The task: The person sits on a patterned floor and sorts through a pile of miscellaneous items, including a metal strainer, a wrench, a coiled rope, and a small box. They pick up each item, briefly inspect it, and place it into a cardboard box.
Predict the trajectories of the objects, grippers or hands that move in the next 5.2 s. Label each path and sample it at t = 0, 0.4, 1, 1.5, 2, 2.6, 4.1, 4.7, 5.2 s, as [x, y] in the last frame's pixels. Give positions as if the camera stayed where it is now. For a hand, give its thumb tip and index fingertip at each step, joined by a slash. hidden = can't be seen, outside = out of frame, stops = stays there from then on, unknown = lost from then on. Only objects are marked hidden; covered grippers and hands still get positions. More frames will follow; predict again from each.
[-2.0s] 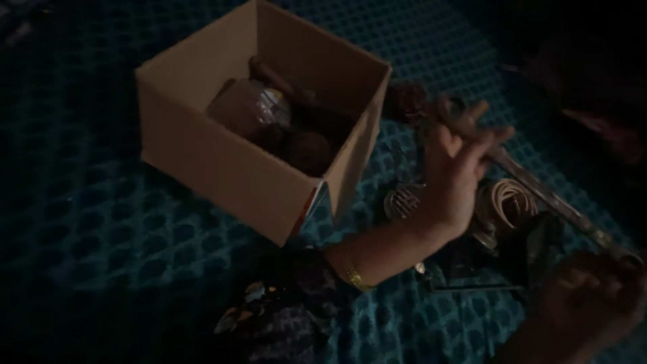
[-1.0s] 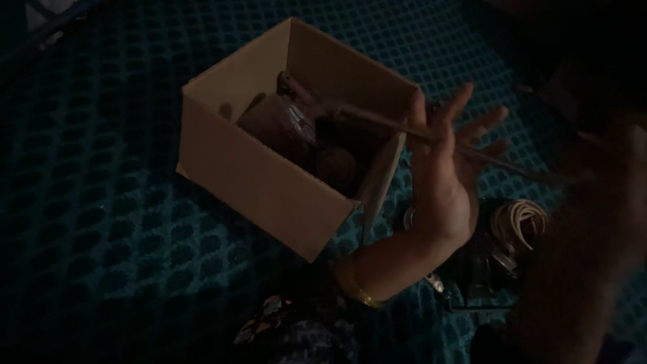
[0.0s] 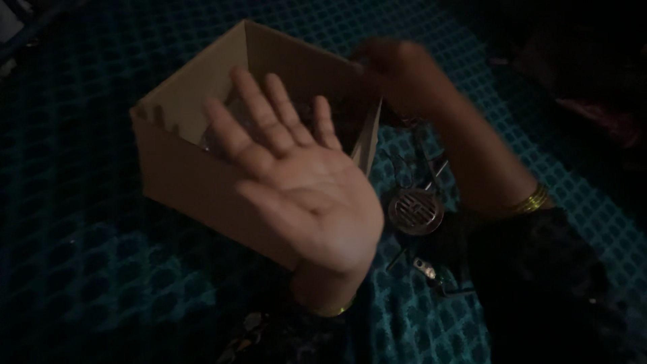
dark rusty wrench: [317, 146] [328, 149] [343, 153] stops
thin flat metal file: hidden hidden hidden [442, 164] [501, 171] [615, 183] [496, 171] [502, 154] [475, 177]
left hand: [239, 195]/[226, 110] [260, 185]/[291, 100] [529, 165]/[549, 150] [472, 205]/[463, 190] [500, 195]/[497, 190] [549, 240]/[547, 235] [507, 146]/[510, 152] [527, 175]/[528, 176] [452, 119]/[468, 127]
right hand: [363, 71]/[356, 55] [388, 119]/[385, 99] [499, 216]/[501, 203] [525, 211]/[530, 196] [531, 206]/[534, 192] [567, 212]/[539, 195] [492, 216]/[476, 201] [524, 213]/[497, 227] [502, 222]/[482, 219]

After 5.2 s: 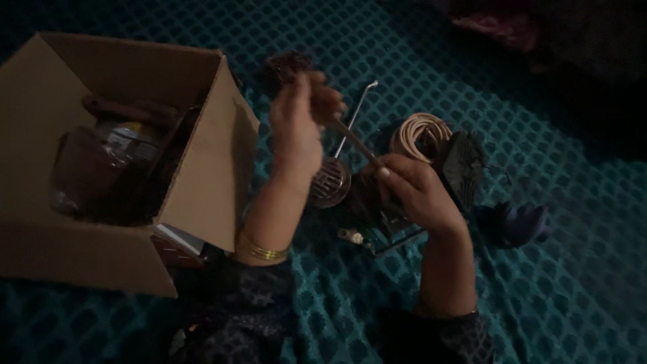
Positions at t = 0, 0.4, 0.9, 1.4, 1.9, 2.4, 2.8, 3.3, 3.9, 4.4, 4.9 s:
thin flat metal file: [346, 131] [355, 123] [363, 128] [376, 125] [360, 111] [358, 133] [371, 107] [359, 116] [354, 136] [383, 85] [356, 124]
left hand: [300, 77]/[323, 80] [347, 102]/[369, 109] [316, 80]/[337, 76] [397, 128]/[412, 136] [378, 114]/[402, 116] [315, 88]/[338, 83] [395, 135]/[419, 142] [361, 104]/[381, 98] [305, 90]/[338, 101] [395, 137]/[413, 130] [297, 79]/[314, 64]
right hand: [384, 169]/[369, 171] [403, 159]/[388, 171] [411, 161]/[394, 166] [419, 159]/[409, 172] [393, 167]/[385, 170] [405, 159]/[395, 175] [403, 149]/[390, 156] [393, 156]/[383, 181] [391, 162]/[383, 180] [407, 151]/[387, 153] [405, 159]/[392, 172]

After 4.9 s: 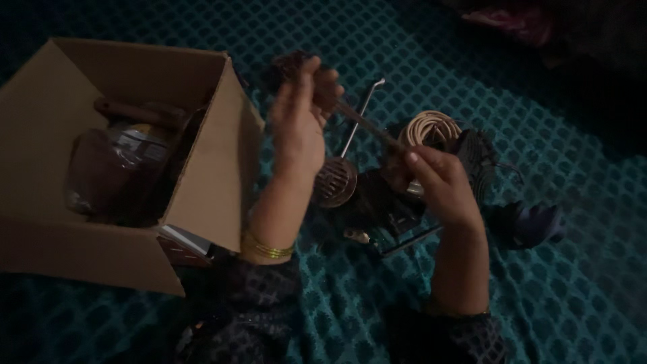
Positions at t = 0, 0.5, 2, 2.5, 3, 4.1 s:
thin flat metal file: [362, 121] [370, 137] [389, 80] hidden hidden hidden
left hand: [303, 77]/[319, 61] [362, 95]/[373, 80] [441, 152]/[445, 134] [287, 135]/[296, 124] [408, 131]/[416, 127] [351, 157]/[337, 150]
right hand: [413, 156]/[399, 169] [383, 168]/[373, 161] [428, 125]/[419, 121] [147, 116]/[146, 103] [391, 130]/[387, 129] [446, 135]/[439, 135]

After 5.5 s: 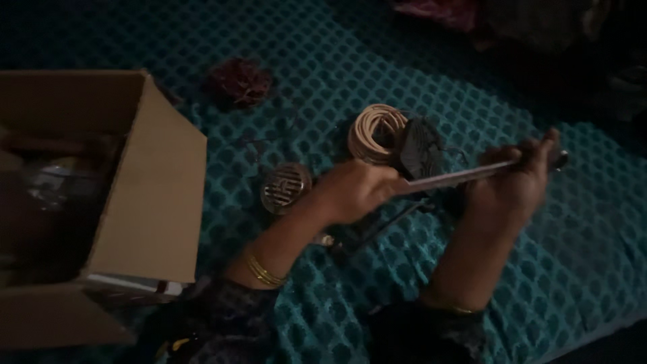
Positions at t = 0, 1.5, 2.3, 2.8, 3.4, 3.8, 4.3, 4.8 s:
shiny silver ring wrench: [465, 176] [324, 135] [359, 135] [362, 145] [353, 130] [331, 119] [297, 141] [292, 137]
left hand: [406, 181]/[388, 190] [264, 95]/[285, 71] [286, 110]/[305, 94] [284, 138]/[296, 146] [287, 101]/[292, 107] [273, 91]/[282, 85] [249, 100]/[252, 42] [249, 93]/[231, 58]
right hand: [559, 148]/[557, 132] [375, 162]/[374, 154] [407, 147]/[418, 143] [413, 152]/[424, 141] [407, 149]/[417, 142] [381, 149]/[387, 143] [350, 185]/[345, 193] [336, 181]/[336, 186]

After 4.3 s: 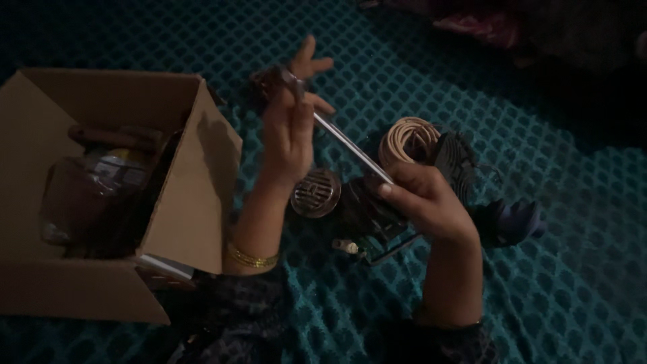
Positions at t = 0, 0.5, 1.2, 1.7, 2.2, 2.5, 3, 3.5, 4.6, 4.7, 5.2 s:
shiny silver ring wrench: [344, 142] [338, 137] [305, 116] [285, 105] [289, 119] [250, 113] [271, 107] [270, 106] [324, 94] [308, 107] [308, 133]
left hand: [305, 101]/[310, 48] [303, 95]/[288, 62] [284, 92]/[304, 83] [280, 98]/[306, 86] [294, 121]/[315, 99] [215, 101]/[241, 76] [265, 108]/[291, 89] [237, 99]/[272, 72] [328, 91]/[351, 102] [282, 80]/[312, 86] [228, 84]/[272, 91]
right hand: [387, 188]/[380, 196] [374, 183]/[371, 189] [368, 184]/[357, 177] [369, 185]/[360, 173] [359, 175]/[351, 164] [350, 172]/[350, 164] [336, 190]/[331, 187] [341, 187]/[347, 161] [388, 157]/[358, 176] [380, 164]/[366, 189] [384, 168]/[383, 196]

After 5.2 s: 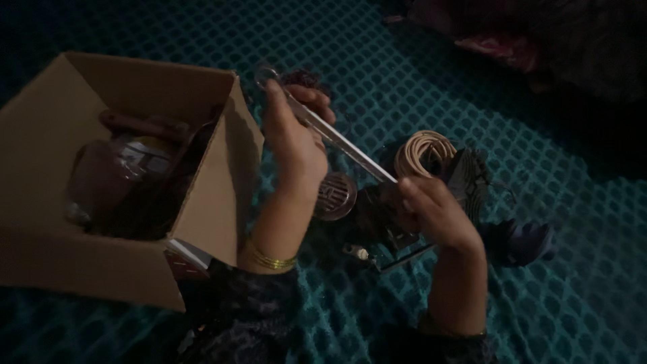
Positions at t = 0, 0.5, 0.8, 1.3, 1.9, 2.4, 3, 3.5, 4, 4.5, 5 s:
shiny silver ring wrench: [336, 138] [420, 95] [359, 111] [386, 94] [335, 128] [438, 94] [344, 116] [399, 96] [262, 124] [150, 113] [151, 85]
left hand: [266, 84]/[306, 94] [439, 175]/[450, 158] [359, 105]/[382, 113] [418, 155]/[425, 162] [287, 84]/[315, 84] [431, 152]/[446, 159] [326, 92]/[355, 85] [403, 117]/[430, 102] [429, 144]/[429, 139] [429, 155]/[426, 149] [428, 156]/[425, 148]
right hand: [405, 179]/[401, 206] [478, 153]/[426, 160] [427, 165]/[393, 187] [446, 155]/[400, 168] [407, 178]/[394, 201] [423, 175]/[410, 179] [371, 186]/[356, 166] [419, 167]/[430, 146] [322, 137]/[331, 120] [177, 74]/[165, 52] [192, 37]/[183, 8]

